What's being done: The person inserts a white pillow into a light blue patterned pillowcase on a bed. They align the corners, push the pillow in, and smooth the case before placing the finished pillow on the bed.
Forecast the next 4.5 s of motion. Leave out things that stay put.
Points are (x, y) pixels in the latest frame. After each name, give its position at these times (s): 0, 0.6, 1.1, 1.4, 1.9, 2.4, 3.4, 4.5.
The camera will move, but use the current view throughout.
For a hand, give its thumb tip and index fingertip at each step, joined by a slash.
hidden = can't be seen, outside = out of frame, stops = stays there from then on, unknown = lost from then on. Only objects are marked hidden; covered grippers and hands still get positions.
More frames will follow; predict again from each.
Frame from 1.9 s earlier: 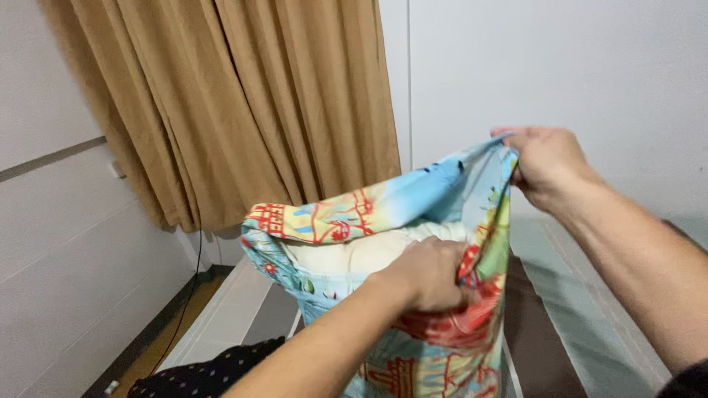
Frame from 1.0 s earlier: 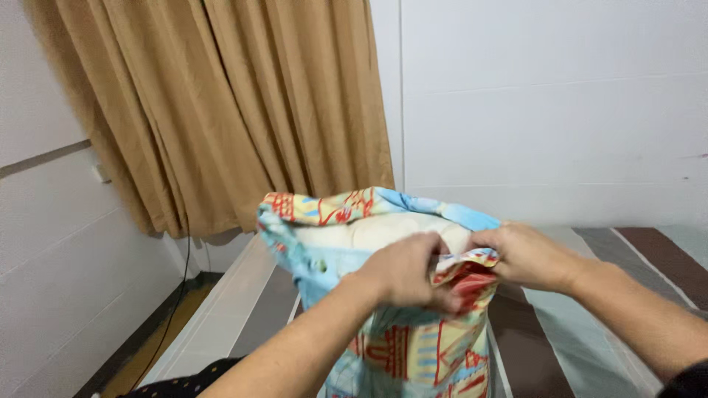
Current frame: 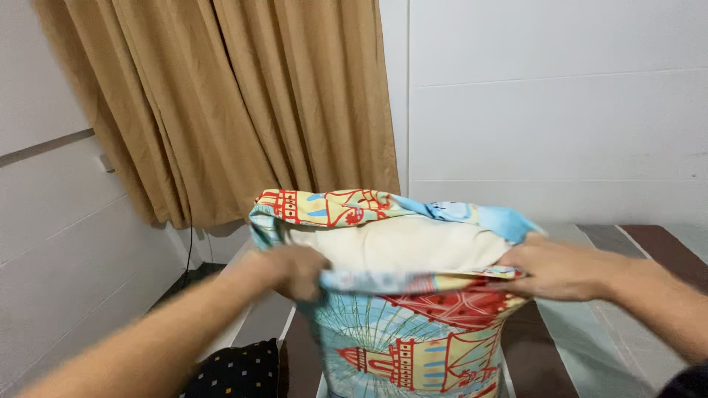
light blue patterned pillowcase: (404, 315) (418, 286) (439, 291) (431, 279) (456, 303) (400, 305) (390, 325) outside
white pillow: (398, 245) (407, 250) (416, 254) hidden hidden hidden hidden hidden
left hand: (311, 293)/(323, 286) (279, 210)/(282, 178) (302, 213)/(318, 158) (287, 216)/(311, 177) (445, 252)/(438, 230) (418, 246)/(413, 246) (399, 260)/(390, 254) (355, 361)/(353, 340)
right hand: (496, 281)/(501, 286) (535, 212)/(543, 187) (415, 212)/(442, 178) (507, 181)/(506, 165) (530, 182)/(525, 166) (521, 249)/(523, 245) (416, 245)/(407, 241) (421, 363)/(431, 328)

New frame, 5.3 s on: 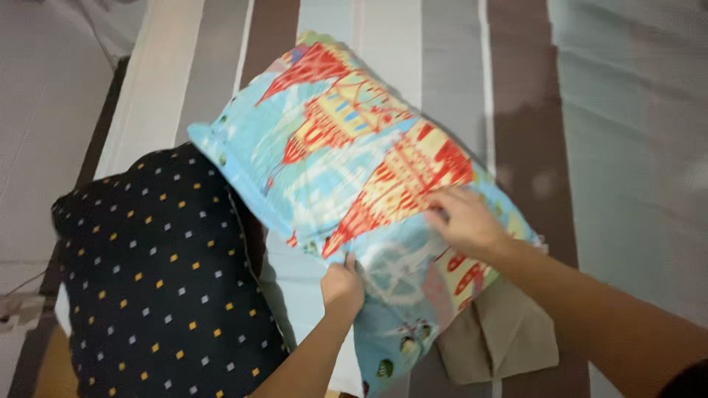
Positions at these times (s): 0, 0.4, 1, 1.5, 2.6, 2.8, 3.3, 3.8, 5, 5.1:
light blue patterned pillowcase: (365, 199) (373, 195) (372, 185) (372, 181) (378, 205) (381, 206) (359, 211) (352, 213) (369, 203) (370, 198)
left hand: (351, 254)/(347, 275) (304, 212)/(275, 196) (415, 208)/(380, 174) (413, 172)/(374, 133) (306, 89)/(265, 82) (327, 98)/(307, 103) (305, 90)/(294, 97) (317, 72)/(316, 80) (333, 107)/(345, 125) (332, 112)/(345, 115)
right hand: (429, 217)/(431, 196) (442, 239)/(478, 171) (450, 219)/(472, 188) (450, 207)/(458, 218) (358, 149)/(378, 106) (376, 180)/(400, 150) (371, 186)/(409, 160) (379, 132)/(407, 126) (382, 143)/(405, 133) (384, 138)/(406, 130)

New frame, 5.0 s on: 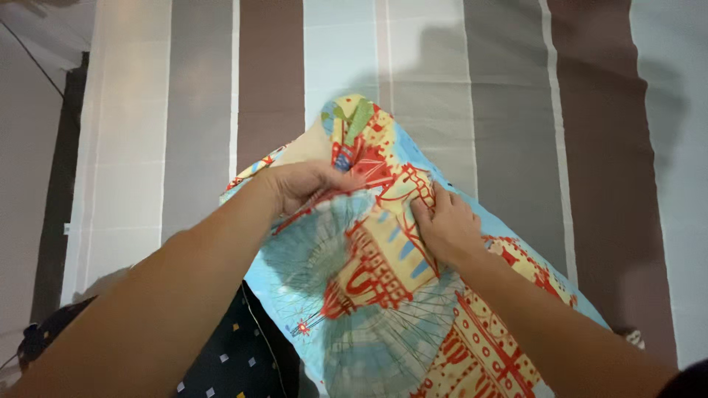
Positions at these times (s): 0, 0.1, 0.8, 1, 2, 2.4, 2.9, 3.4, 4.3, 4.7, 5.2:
light blue patterned pillowcase: (404, 282) (405, 277) (399, 275) (399, 267) (384, 254) (375, 256) (390, 325) outside (214, 397) (245, 375) outside
left hand: (356, 170)/(369, 184) (355, 177)/(369, 172) (242, 150)/(249, 173) (215, 186)/(207, 179) (278, 229)/(229, 222) (420, 377)/(387, 365) outside (23, 371)/(61, 345) outside outside outside
right hand: (414, 202)/(436, 182) (417, 198)/(438, 180) (426, 213)/(448, 189) (392, 254)/(409, 210) (474, 283)/(515, 247) (493, 306)/(490, 317) (593, 362)/(534, 345) outside outside/(188, 397) outside/(230, 351) outside/(14, 363)

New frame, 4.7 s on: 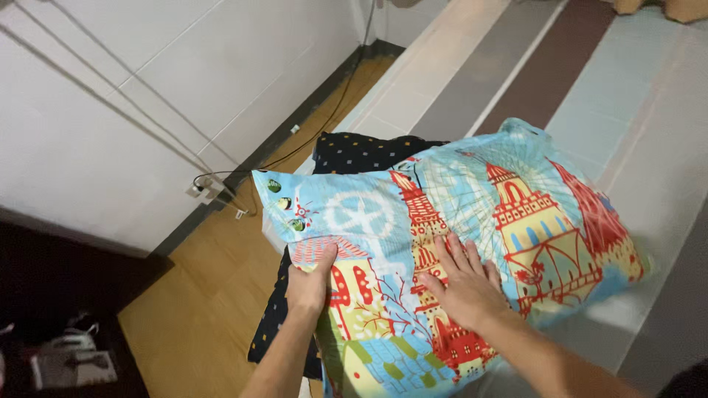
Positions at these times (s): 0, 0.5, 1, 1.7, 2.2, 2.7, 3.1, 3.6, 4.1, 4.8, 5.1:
light blue patterned pillowcase: (448, 254) (470, 250) (474, 236) (483, 236) (478, 237) (483, 232) (480, 226) (461, 218) (462, 227) (478, 227) (464, 219)
left hand: (332, 250)/(309, 253) (354, 175)/(360, 188) (344, 187)/(356, 190) (342, 236)/(344, 234) (336, 316)/(337, 311) (314, 257)/(328, 268) (344, 206)/(350, 206) (320, 171)/(324, 171) (331, 191)/(352, 188) (325, 198)/(327, 203) (316, 196)/(321, 200)
right hand: (422, 276)/(441, 237) (401, 162)/(420, 135) (425, 153)/(443, 156) (427, 200)/(442, 204) (405, 268)/(425, 258) (415, 257)/(434, 255) (416, 216)/(427, 218) (411, 201)/(423, 207) (383, 204)/(405, 208) (436, 253)/(444, 260) (428, 216)/(440, 229)

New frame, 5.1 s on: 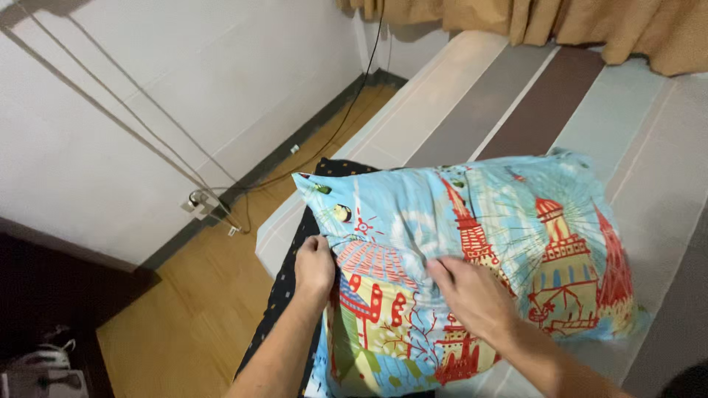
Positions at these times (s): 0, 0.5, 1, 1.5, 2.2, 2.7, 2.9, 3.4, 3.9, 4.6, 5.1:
light blue patterned pillowcase: (470, 271) (477, 280) (481, 268) (469, 262) (495, 268) (532, 244) (574, 225) outside outside outside (700, 226)
left hand: (322, 237)/(326, 241) (339, 269)/(332, 278) (361, 208)/(323, 183) (413, 224)/(402, 207) (412, 234)/(430, 204) (370, 197)/(379, 170) (387, 199)/(394, 168) (583, 126)/(542, 21) (656, 152)/outside outside (500, 30)/(476, 30)
right hand: (436, 267)/(445, 279) (402, 270)/(424, 274) (407, 309)/(419, 308) (481, 277)/(483, 282) outside outside outside outside (695, 168)/outside outside outside

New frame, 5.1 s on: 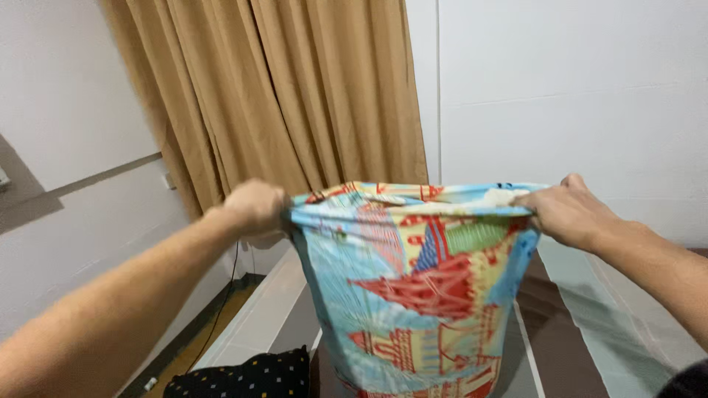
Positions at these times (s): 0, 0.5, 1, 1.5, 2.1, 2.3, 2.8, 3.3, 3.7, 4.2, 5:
light blue patterned pillowcase: (409, 293) (395, 290) (383, 294) (381, 303) (374, 301) (375, 295) (409, 306) (389, 360) outside outside outside
left hand: (289, 222)/(278, 223) (253, 194)/(261, 192) (238, 220)/(238, 208) (406, 286)/(371, 184) (374, 198)/(371, 215) (352, 168)/(353, 192) (309, 186)/(313, 214) (282, 325)/(282, 313) outside outside (191, 383)/(182, 391)
right hand: (532, 216)/(520, 223) (521, 192)/(504, 198) (467, 216)/(493, 180) (461, 212)/(457, 207) (435, 251)/(448, 210) (429, 270)/(434, 231) (392, 280)/(391, 270) (313, 381)/(314, 352) outside/(320, 381) outside/(347, 394) outside

